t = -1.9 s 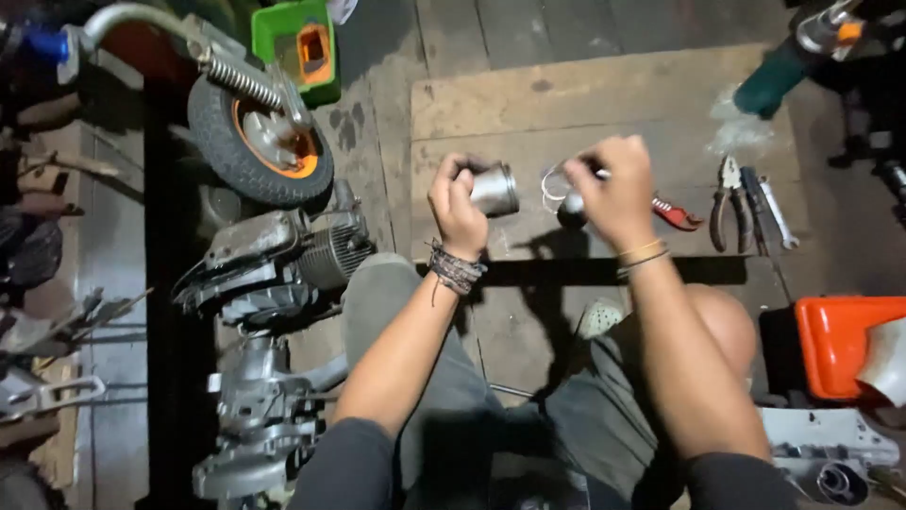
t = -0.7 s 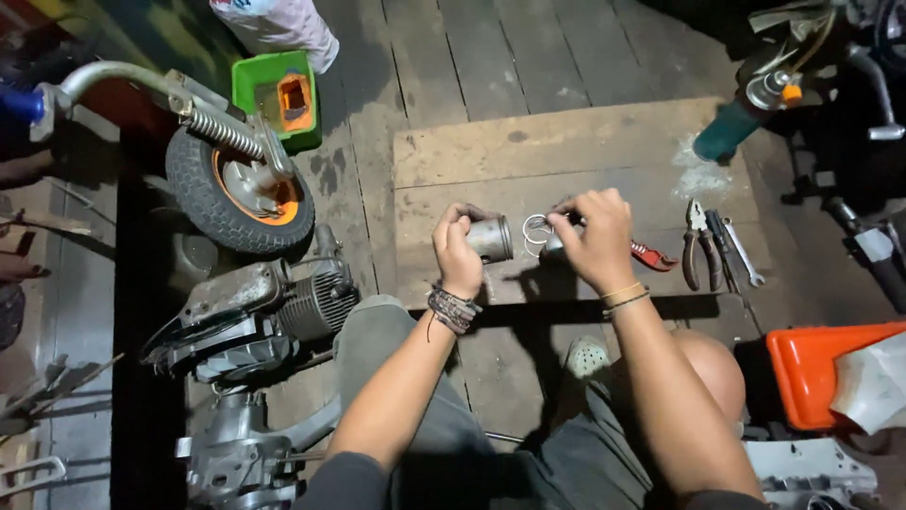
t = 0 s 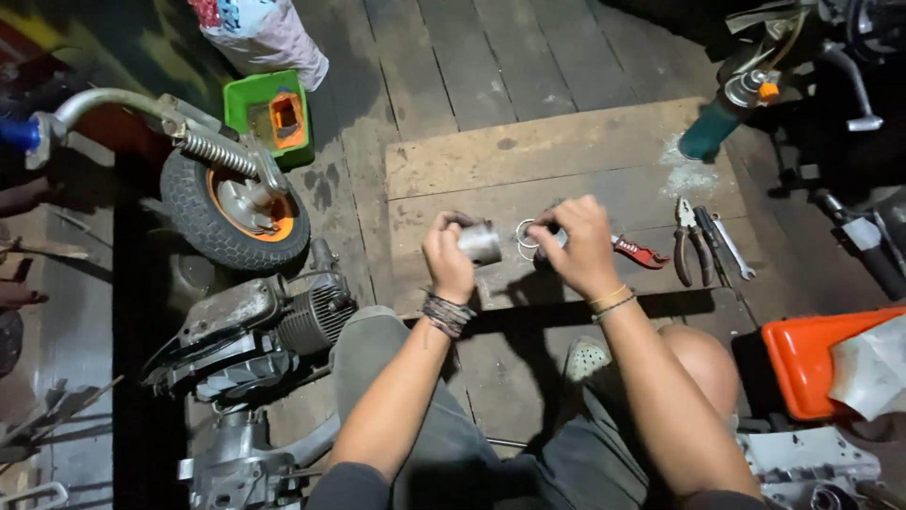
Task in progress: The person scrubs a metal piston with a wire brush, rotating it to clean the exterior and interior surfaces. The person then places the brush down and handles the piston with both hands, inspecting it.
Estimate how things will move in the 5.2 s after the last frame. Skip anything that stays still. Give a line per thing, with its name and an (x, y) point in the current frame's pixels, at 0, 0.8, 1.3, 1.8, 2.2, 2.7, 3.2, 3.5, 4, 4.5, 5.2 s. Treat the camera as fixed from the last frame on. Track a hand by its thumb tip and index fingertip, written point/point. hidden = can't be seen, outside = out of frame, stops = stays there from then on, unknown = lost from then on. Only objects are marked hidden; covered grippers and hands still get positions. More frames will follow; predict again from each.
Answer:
small dark wire brush: (549, 227) (567, 216) (530, 234) (539, 221) (551, 219) (552, 216) (525, 234) (528, 232) (527, 235) (549, 220) (553, 223)
left hand: (454, 229)/(471, 225) (476, 225)/(492, 224) (469, 224)/(485, 220) (460, 224)/(478, 223) (449, 224)/(467, 221) (456, 221)/(474, 219) (467, 222)/(484, 222) (463, 223)/(480, 220) (471, 220)/(488, 218) (449, 220)/(468, 217) (460, 223)/(478, 223)
right hand: (529, 229)/(536, 225) (546, 212)/(553, 210) (523, 231)/(529, 229) (526, 220)/(535, 219) (535, 222)/(544, 218) (534, 218)/(543, 215) (517, 233)/(527, 229) (529, 228)/(533, 226) (527, 234)/(529, 230) (545, 223)/(550, 219) (543, 224)/(549, 220)

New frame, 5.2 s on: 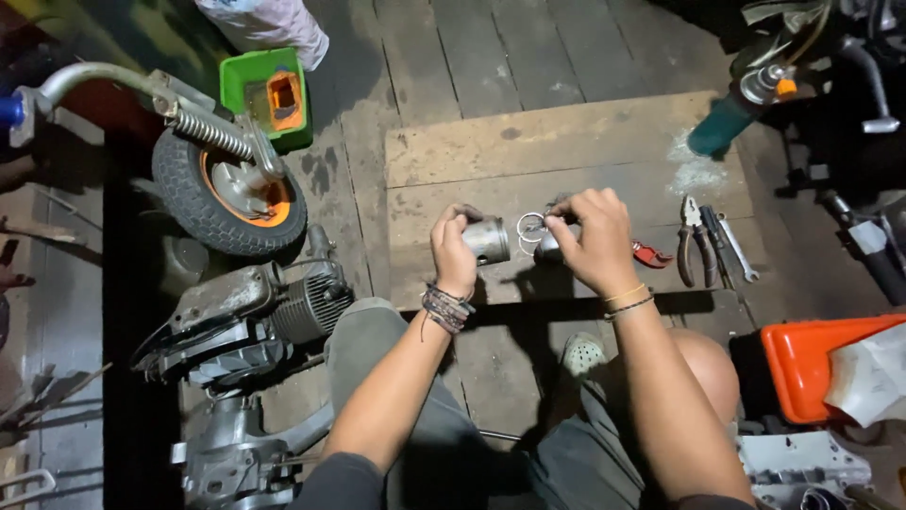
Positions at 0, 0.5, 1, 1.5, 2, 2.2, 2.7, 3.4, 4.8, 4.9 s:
small dark wire brush: (558, 221) (545, 228) (559, 212) (533, 229) (554, 218) (526, 229) (553, 210) (557, 214) (574, 209) (569, 209)
right hand: (547, 221)/(554, 218) (536, 225)/(540, 224) (544, 216)/(554, 214) (527, 232)/(532, 227) (538, 219)/(548, 215) (518, 235)/(524, 232) (540, 212)/(548, 208) (540, 219)/(550, 214) (566, 206)/(569, 207) (568, 208)/(566, 205)

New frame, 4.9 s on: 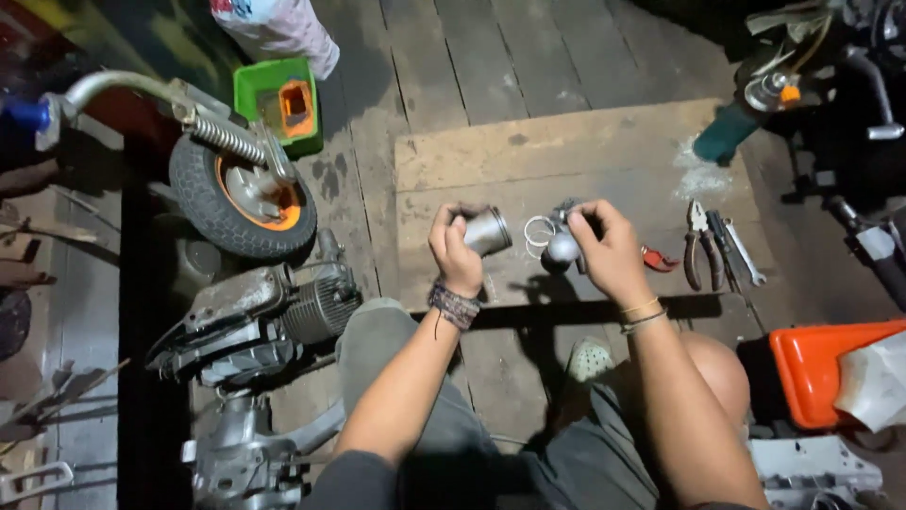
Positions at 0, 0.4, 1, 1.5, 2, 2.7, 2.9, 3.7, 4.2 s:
silver metal piston: (486, 232) (488, 232) (486, 238) (514, 231) (519, 222) (503, 221) stops
small dark wire brush: (575, 215) (557, 230) (573, 212) (548, 210) (569, 203) (555, 209) (553, 209) (536, 211) (534, 218)
left hand: (460, 220)/(478, 216) (466, 218)/(482, 215) (462, 220)/(482, 218) (496, 219)/(501, 205) (504, 205)/(520, 207) (483, 205)/(506, 222) (479, 205)/(507, 222) (482, 212)/(486, 189) (486, 216)/(491, 189)
right hand: (574, 214)/(572, 212) (547, 228)/(544, 223) (563, 212)/(567, 217) (552, 218)/(545, 222) (575, 203)/(568, 206) (556, 219)/(563, 203) (559, 221)/(562, 204) (552, 235)/(541, 219) (548, 238)/(539, 227)

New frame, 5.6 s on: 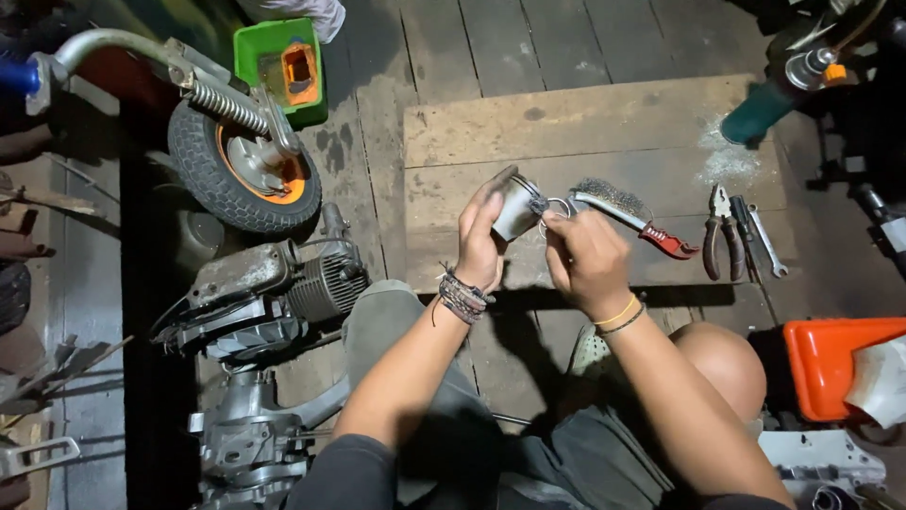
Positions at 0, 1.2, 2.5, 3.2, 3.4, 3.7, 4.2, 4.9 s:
small dark wire brush: (542, 211) (525, 225) (531, 223) (512, 234) (520, 226) (512, 229) (527, 218) (513, 232)
left hand: (500, 193)/(509, 168) (471, 188)/(501, 186) (476, 188)/(502, 190) (468, 185)/(492, 186) (467, 187)/(490, 188) (464, 183)/(489, 185) (476, 187)/(497, 190) (474, 189)/(499, 188)
right hand: (549, 231)/(546, 224) (533, 241)/(526, 233) (538, 238)/(536, 233) (519, 250)/(516, 246) (525, 240)/(519, 235) (519, 243)/(514, 239) (533, 234)/(530, 227) (518, 249)/(513, 243)

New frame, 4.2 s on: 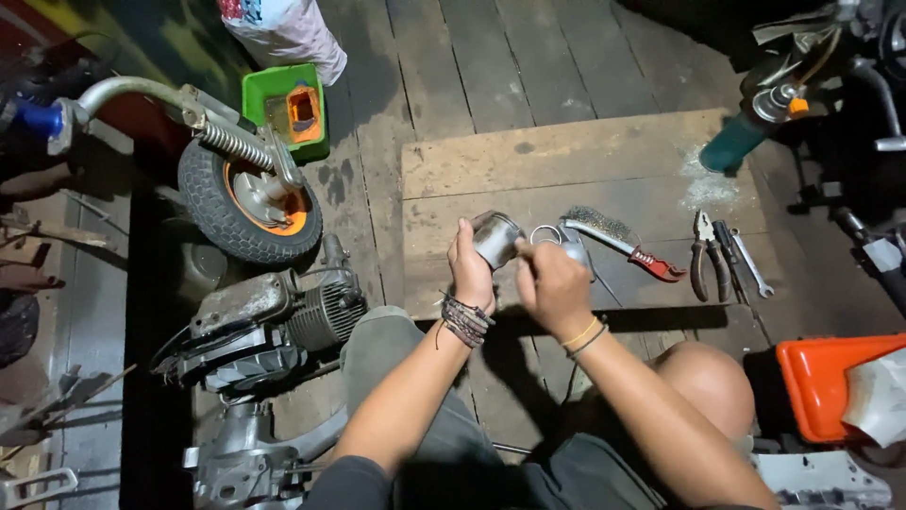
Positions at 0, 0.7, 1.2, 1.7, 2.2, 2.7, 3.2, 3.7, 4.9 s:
small dark wire brush: (518, 245) (505, 259) (497, 259) (504, 257) (517, 241) (499, 262) (513, 256) (521, 239) (515, 248)
right hand: (525, 260)/(521, 254) (510, 274)/(506, 269) (504, 274)/(500, 267) (511, 271)/(506, 269) (523, 255)/(519, 248) (509, 278)/(506, 274) (519, 269)/(514, 267) (525, 254)/(524, 248) (521, 266)/(516, 257)

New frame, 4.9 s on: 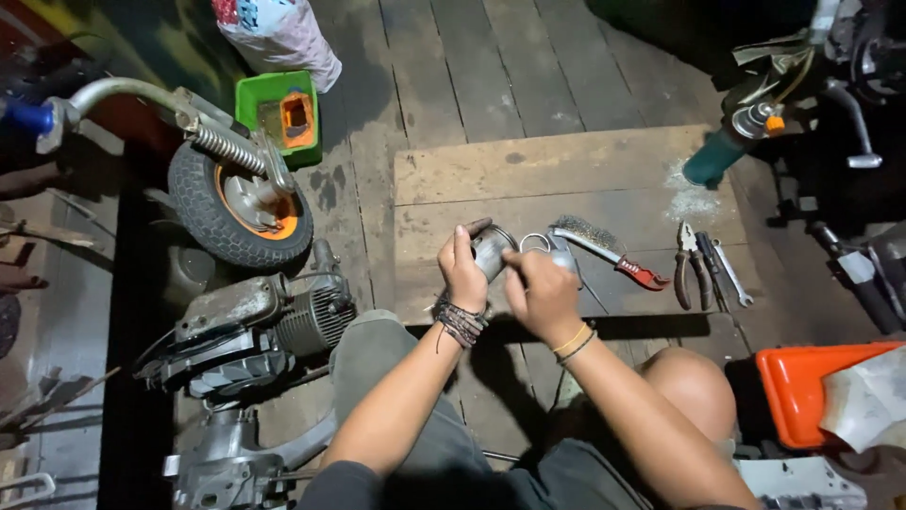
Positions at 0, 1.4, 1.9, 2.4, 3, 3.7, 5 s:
small dark wire brush: (505, 252) (512, 250) (504, 262) (494, 271) (488, 267) (505, 254) (505, 251)
right hand: (511, 269)/(506, 260) (516, 261)/(512, 258) (512, 274)/(506, 274) (500, 285)/(495, 282) (497, 283)/(493, 281) (511, 265)/(506, 261) (512, 266)/(506, 258)

